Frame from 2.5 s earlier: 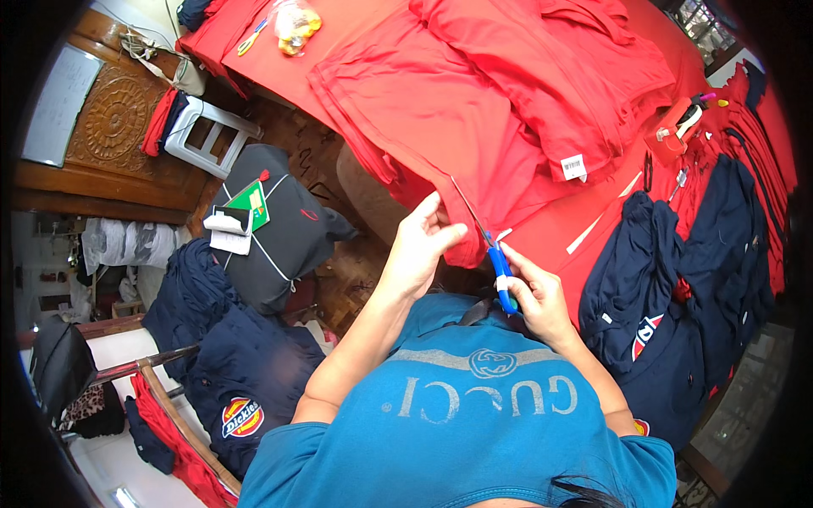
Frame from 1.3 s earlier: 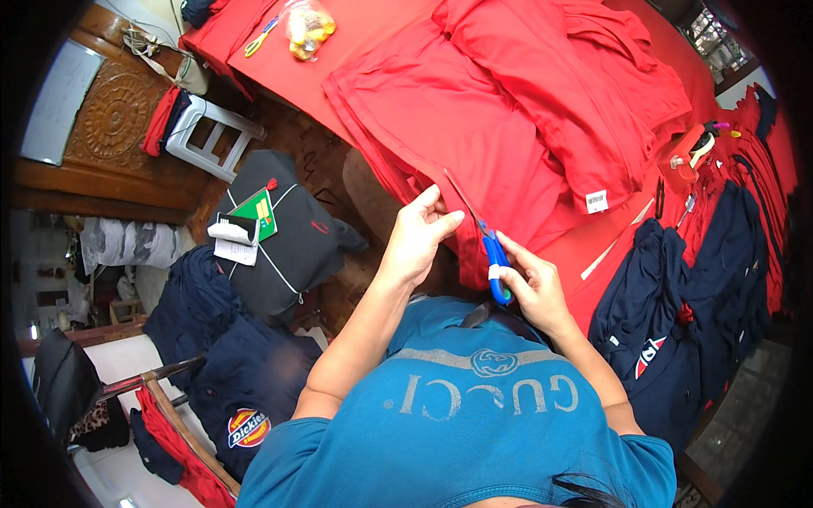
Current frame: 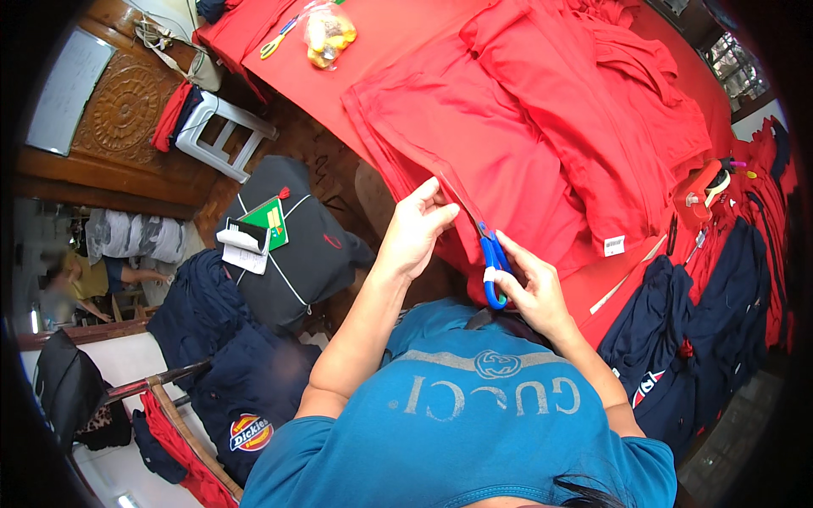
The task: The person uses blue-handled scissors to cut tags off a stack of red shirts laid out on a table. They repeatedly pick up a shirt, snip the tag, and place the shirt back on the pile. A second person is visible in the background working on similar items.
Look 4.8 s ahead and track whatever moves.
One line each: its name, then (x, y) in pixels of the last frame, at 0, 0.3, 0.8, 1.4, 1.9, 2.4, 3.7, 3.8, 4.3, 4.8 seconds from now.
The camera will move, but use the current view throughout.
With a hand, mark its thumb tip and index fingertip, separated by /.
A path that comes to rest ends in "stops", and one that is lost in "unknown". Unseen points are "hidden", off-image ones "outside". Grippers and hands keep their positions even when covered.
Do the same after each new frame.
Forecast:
blue-handled scissors: (488, 244) (489, 235) (485, 221) (474, 206) (478, 185) (472, 137) (463, 173) (466, 178) (455, 170) (445, 164)
red shirt: (464, 150) (465, 145) (464, 137) (459, 137) (461, 141) (446, 133) (462, 122) stops
left hand: (457, 208)/(456, 177) (445, 188)/(443, 163) (447, 178)/(443, 156) (435, 169)/(439, 145) (439, 169)/(442, 145) (447, 173)/(451, 166) (440, 152)/(439, 128) (436, 148)/(435, 126) (427, 142)/(425, 116) (414, 136)/(417, 115)
right hand: (497, 274)/(499, 237) (499, 261)/(497, 229) (493, 250)/(493, 219) (485, 236)/(484, 204) (494, 204)/(476, 188) (468, 177)/(480, 125) (474, 200)/(478, 164) (477, 207)/(479, 176) (466, 197)/(468, 162) (458, 188)/(459, 152)

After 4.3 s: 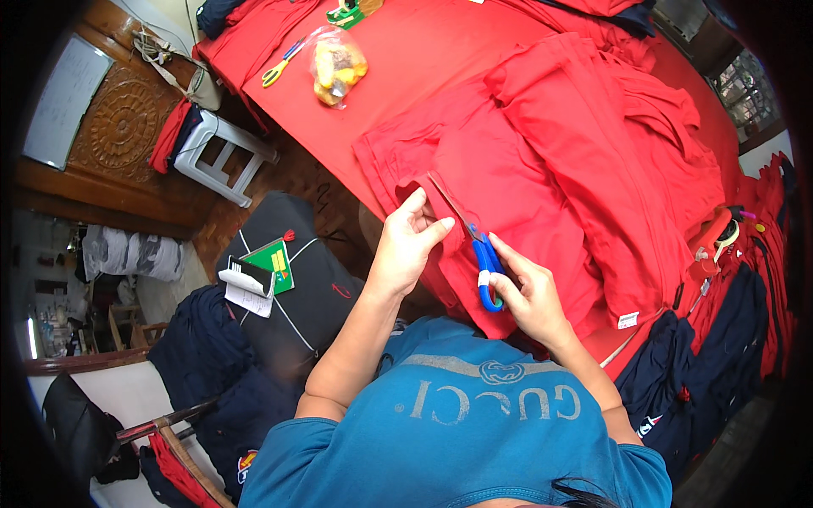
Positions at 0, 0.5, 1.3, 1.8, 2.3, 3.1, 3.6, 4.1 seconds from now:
blue-handled scissors: (480, 246) (470, 239) (469, 235) (467, 236) (561, 240) (466, 398) (471, 370) (700, 266)
red shirt: (485, 188) (486, 187) (483, 188) (484, 187) (468, 203) (486, 250) (489, 233) (600, 167)
left hand: (454, 220)/(452, 186) (439, 210)/(442, 183) (428, 207)/(429, 183) (430, 200)/(430, 168) (373, 158)/(360, 143) (448, 334)/(443, 320) (462, 379)/(474, 374) (481, 329)/(462, 326)
right hand: (491, 276)/(493, 237) (483, 266)/(484, 226) (481, 268)/(478, 235) (477, 267)/(481, 224) (559, 284)/(564, 233) (481, 413)/(472, 387) (498, 370)/(474, 352) (687, 272)/(704, 266)

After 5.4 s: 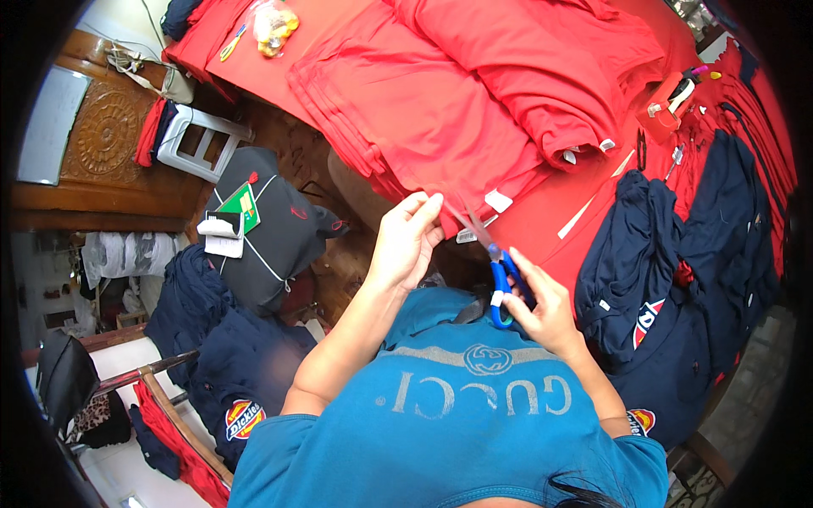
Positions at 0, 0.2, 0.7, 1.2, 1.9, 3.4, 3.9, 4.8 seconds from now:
blue-handled scissors: (495, 260) (495, 260) (497, 253) (495, 256) (488, 232) (487, 187) (412, 111) (371, 98)
red shirt: (413, 114) (418, 114) (419, 110) (417, 111) (416, 113) (418, 113) (412, 97) (394, 79)
left hand: (434, 198)/(445, 193) (450, 209)/(455, 197) (457, 211)/(462, 196) (461, 217)/(462, 191) (461, 209)/(462, 184) (347, 80)/(365, 74) (356, 93)/(351, 86) (346, 87)/(344, 72)
right hand: (506, 297)/(514, 251) (503, 298)/(512, 253) (505, 291)/(514, 245) (508, 290)/(510, 248) (501, 265)/(499, 222) (490, 212)/(493, 173) (427, 134)/(427, 102) (382, 120)/(386, 91)

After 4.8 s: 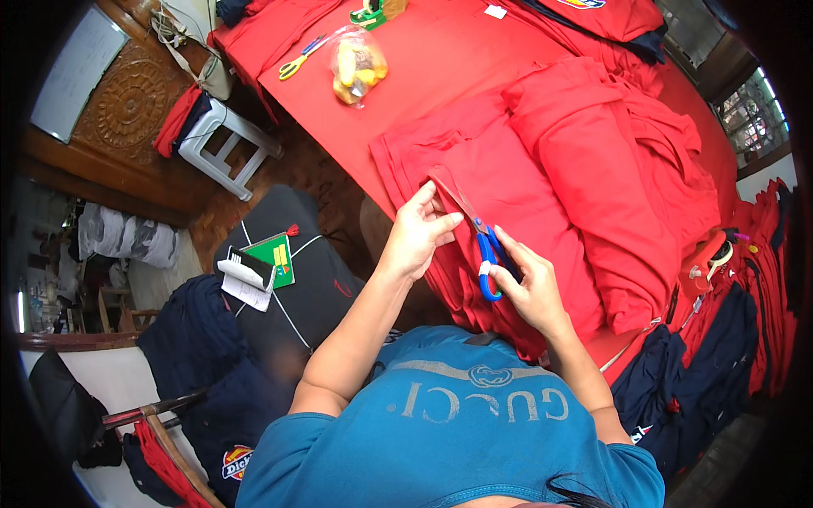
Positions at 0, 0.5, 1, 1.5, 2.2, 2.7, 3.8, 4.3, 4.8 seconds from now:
blue-handled scissors: (483, 236) (481, 237) (483, 231) (482, 228) (489, 229) (493, 224) (539, 350) (658, 263) (677, 220)
red shirt: (502, 210) (499, 197) (500, 195) (503, 192) (503, 195) (504, 197) (528, 255) (606, 194) (605, 178)
left hand: (459, 212)/(454, 184) (442, 196)/(444, 178) (448, 196)/(446, 174) (455, 206)/(455, 181) (464, 216)/(457, 183) (467, 222)/(446, 177) (396, 101)/(384, 98) (550, 88)/(528, 69) (565, 58)/(546, 59)
right hand: (492, 269)/(499, 231) (492, 268)/(496, 233) (496, 260)/(493, 229) (491, 260)/(496, 221) (498, 261)/(500, 228) (500, 259)/(501, 230) (543, 364)/(555, 329) (648, 269)/(679, 262) (664, 233)/(687, 231)

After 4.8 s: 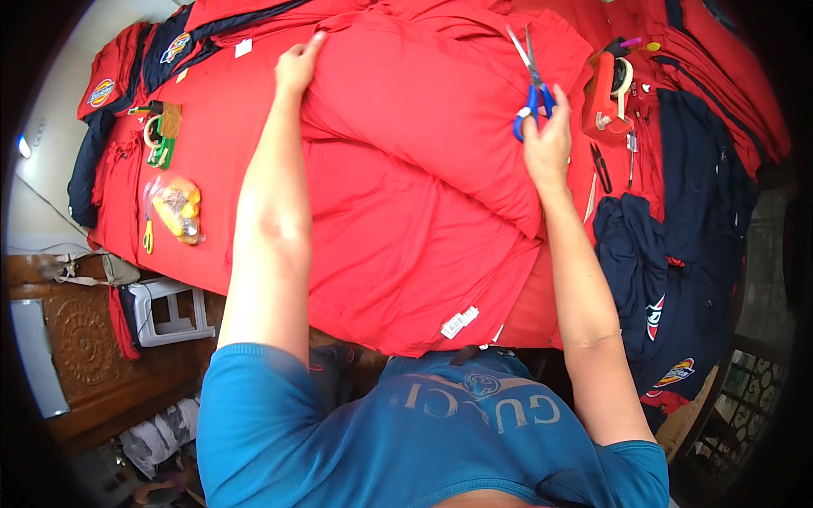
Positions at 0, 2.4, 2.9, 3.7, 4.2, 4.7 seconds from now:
blue-handled scissors: (535, 89) (455, 254) (455, 254) (489, 258) (508, 274) (516, 313)
red shirt: (426, 114) (437, 102) stops
red shirt: (400, 254) (400, 254) (400, 254) (379, 303) (393, 312) (392, 296)
left hand: (311, 39)/(302, 52) (379, 314)/(374, 322) (381, 316)/(378, 321) (446, 346)/(461, 326) (465, 355)/(466, 335) (482, 333)/(487, 326)

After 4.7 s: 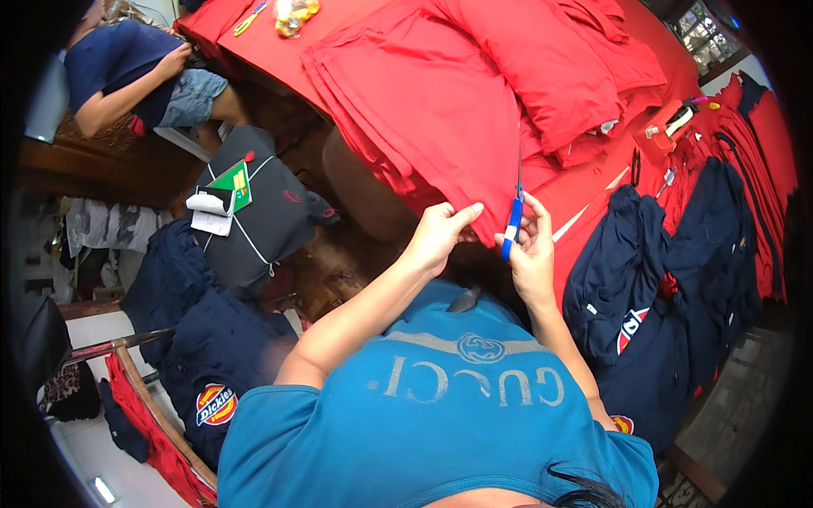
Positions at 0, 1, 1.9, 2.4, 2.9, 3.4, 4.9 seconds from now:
blue-handled scissors: (517, 203) (514, 135) (391, 90) (387, 88) (383, 90) (384, 83) (386, 79)
red shirt: (426, 121) (432, 96) (411, 66) (410, 61) (409, 59) stops
left hand: (476, 205)/(482, 209) (356, 76)/(359, 77) (360, 69)/(362, 59) (362, 70)/(361, 56) (344, 66)/(345, 54) (352, 66)/(350, 53) (348, 58)/(353, 55)
right hand: (502, 236)/(525, 193) (514, 167)/(515, 133) (406, 113)/(404, 85) (403, 108)/(402, 85) (396, 109)/(396, 84) (397, 102)/(395, 83) (402, 106)/(401, 73)

